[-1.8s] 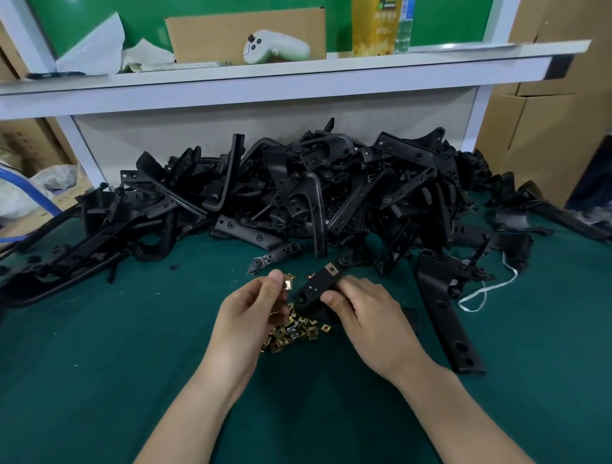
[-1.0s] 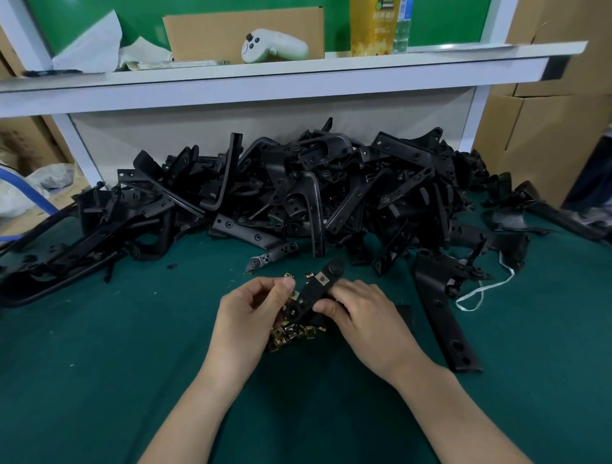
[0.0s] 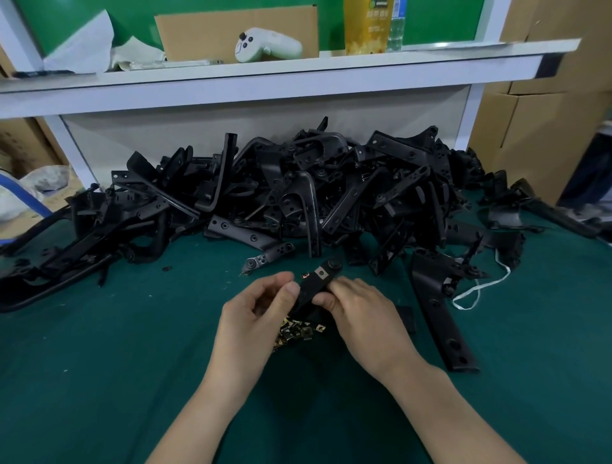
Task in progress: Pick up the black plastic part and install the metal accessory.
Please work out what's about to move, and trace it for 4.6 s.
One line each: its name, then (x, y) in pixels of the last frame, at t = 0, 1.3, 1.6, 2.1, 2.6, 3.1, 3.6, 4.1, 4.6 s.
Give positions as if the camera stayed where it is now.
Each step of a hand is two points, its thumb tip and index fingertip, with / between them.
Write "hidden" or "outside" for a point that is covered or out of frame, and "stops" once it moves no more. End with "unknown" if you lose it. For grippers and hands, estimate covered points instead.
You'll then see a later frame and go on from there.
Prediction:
black plastic bracket: (312, 287) (314, 284) (315, 285) (314, 286) (312, 279) (328, 328) (324, 338) (332, 335) (333, 330)
small brass clip nut: (295, 291) (299, 288) (302, 291) (301, 291) (294, 281) (288, 284) (289, 286) (292, 275) (290, 270)
left hand: (293, 286)/(295, 277) (311, 304)/(299, 286) (310, 305)/(301, 292) (310, 305)/(300, 291) (300, 293)/(295, 273) (290, 291)/(292, 274) (284, 291)/(294, 280) (291, 281)/(294, 264) (289, 274)/(297, 270)
right hand: (314, 295)/(318, 300) (320, 293)/(315, 293) (319, 293)/(315, 296) (322, 295)/(317, 294) (314, 285)/(339, 232) (310, 295)/(318, 271) (307, 300)/(313, 280) (314, 285)/(317, 268) (318, 273)/(310, 264)

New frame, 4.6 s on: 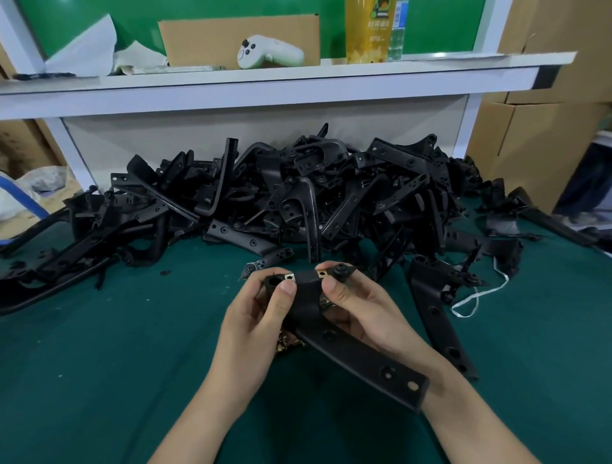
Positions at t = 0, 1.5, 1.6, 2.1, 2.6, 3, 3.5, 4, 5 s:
black plastic bracket: (333, 338) (325, 298) (326, 296) (302, 275) (313, 288) (314, 306) (316, 304) (313, 313) (302, 256)
small brass clip nut: (290, 277) (292, 279) (292, 280) (282, 285) (290, 282) (295, 290) (296, 289) (290, 283) (286, 294)
left hand: (289, 281)/(297, 277) (297, 291)/(294, 270) (297, 291)/(293, 270) (289, 291)/(288, 280) (292, 293)/(288, 266) (300, 306)/(299, 285) (300, 305)/(301, 285) (293, 300)/(285, 273) (281, 299)/(280, 284)
right hand: (318, 280)/(310, 271) (329, 277)/(317, 264) (329, 275)/(315, 268) (317, 285)/(310, 277) (313, 288)/(318, 262) (315, 291)/(316, 270) (329, 294)/(320, 276) (313, 292)/(318, 270) (319, 296)/(333, 287)

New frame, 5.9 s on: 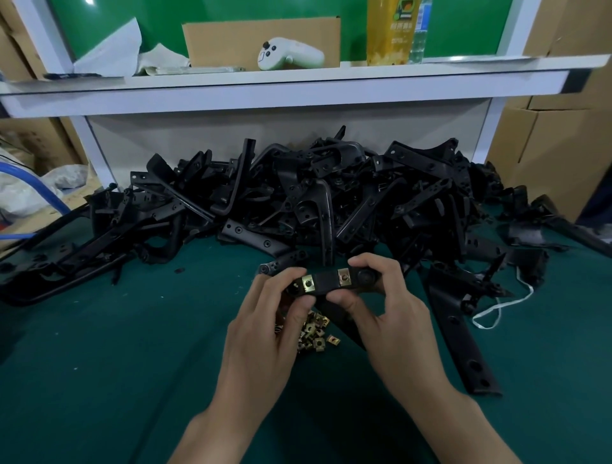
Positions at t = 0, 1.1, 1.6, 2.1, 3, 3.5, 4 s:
black plastic bracket: (331, 301) (329, 308) (329, 308) (328, 307) (332, 308) (319, 272) (346, 315)
left hand: (305, 296)/(302, 270) (318, 306)/(313, 280) (322, 308)/(320, 283) (317, 306)/(306, 275) (321, 305)/(313, 279) (303, 309)/(292, 296) (329, 316)/(323, 288)
right hand: (334, 298)/(348, 263) (337, 297)/(333, 280) (337, 295)/(330, 281) (332, 296)/(331, 277) (343, 297)/(339, 276) (325, 300)/(327, 292) (342, 290)/(358, 252)

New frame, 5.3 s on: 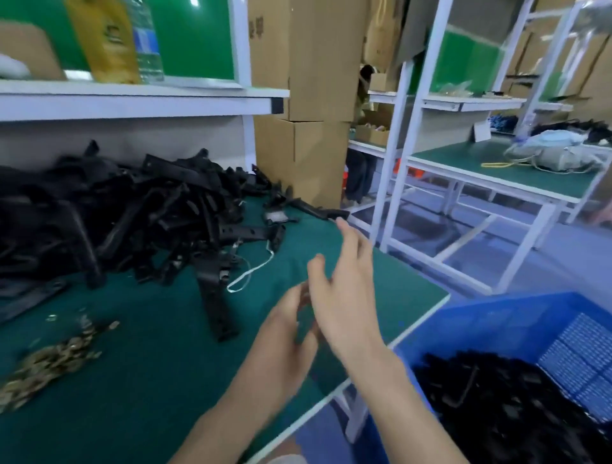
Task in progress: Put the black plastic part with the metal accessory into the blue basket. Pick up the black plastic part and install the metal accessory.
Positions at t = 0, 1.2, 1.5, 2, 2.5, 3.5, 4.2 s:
black plastic bracket: (214, 292) (227, 289) (203, 279) (155, 313) (146, 324) (97, 288) (85, 303)
small brass clip nut: hidden hidden hidden (30, 310) (15, 322) outside outside
left hand: (322, 322)/(326, 285) (82, 335)/(82, 330) (72, 333)/(80, 328) (25, 315)/(35, 320) (18, 324)/(25, 313) outside outside/(6, 305)
right hand: (317, 252)/(336, 215) (183, 278)/(198, 245) (172, 271)/(183, 250) (130, 266)/(103, 273) (98, 283)/(92, 288) (62, 294)/(45, 279) (50, 319)/(47, 280)

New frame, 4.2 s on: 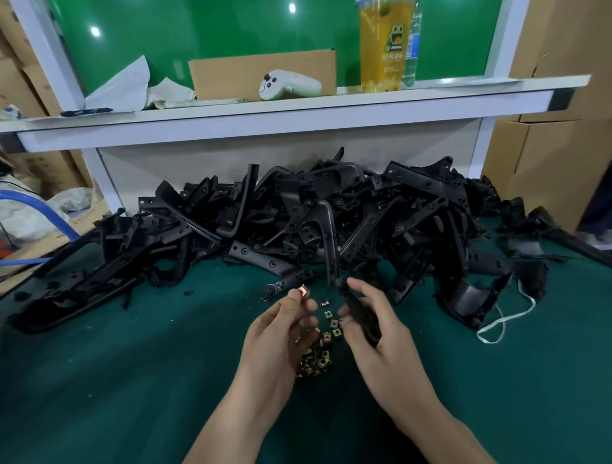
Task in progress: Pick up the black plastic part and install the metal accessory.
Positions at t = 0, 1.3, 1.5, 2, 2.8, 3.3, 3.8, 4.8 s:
black plastic bracket: (360, 311) (350, 317) (352, 317) (347, 319) (345, 321) (342, 322) (341, 323) (334, 330)
small brass clip nut: (303, 291) (328, 303) (330, 303) (330, 305) (326, 305) (322, 306) (322, 307) (322, 312)
left hand: (301, 293)/(314, 295) (325, 304)/(331, 291) (323, 309)/(330, 297) (326, 305)/(331, 291) (317, 305)/(329, 296) (317, 308)/(330, 303) (316, 307)/(332, 305) (316, 308)/(333, 319)
right hand: (345, 323)/(345, 282) (336, 336)/(344, 273) (335, 328)/(340, 271) (338, 335)/(348, 273) (341, 341)/(342, 275) (347, 347)/(335, 283) (342, 348)/(331, 286) (341, 352)/(322, 294)

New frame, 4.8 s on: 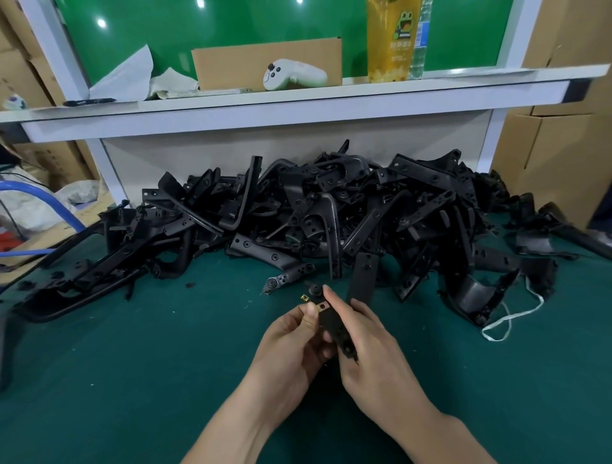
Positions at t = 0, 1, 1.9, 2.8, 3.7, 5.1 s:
black plastic bracket: (336, 325) (366, 309) stops
small brass clip nut: (323, 306) (353, 291) stops
left hand: (317, 302)/(334, 313) (318, 322)/(314, 320) (286, 291)/(300, 282) (296, 300)/(305, 281) (291, 291)/(306, 281) (292, 290)/(306, 280)
right hand: (342, 347)/(324, 288) (344, 312)/(352, 270) (345, 318)/(352, 273) stops

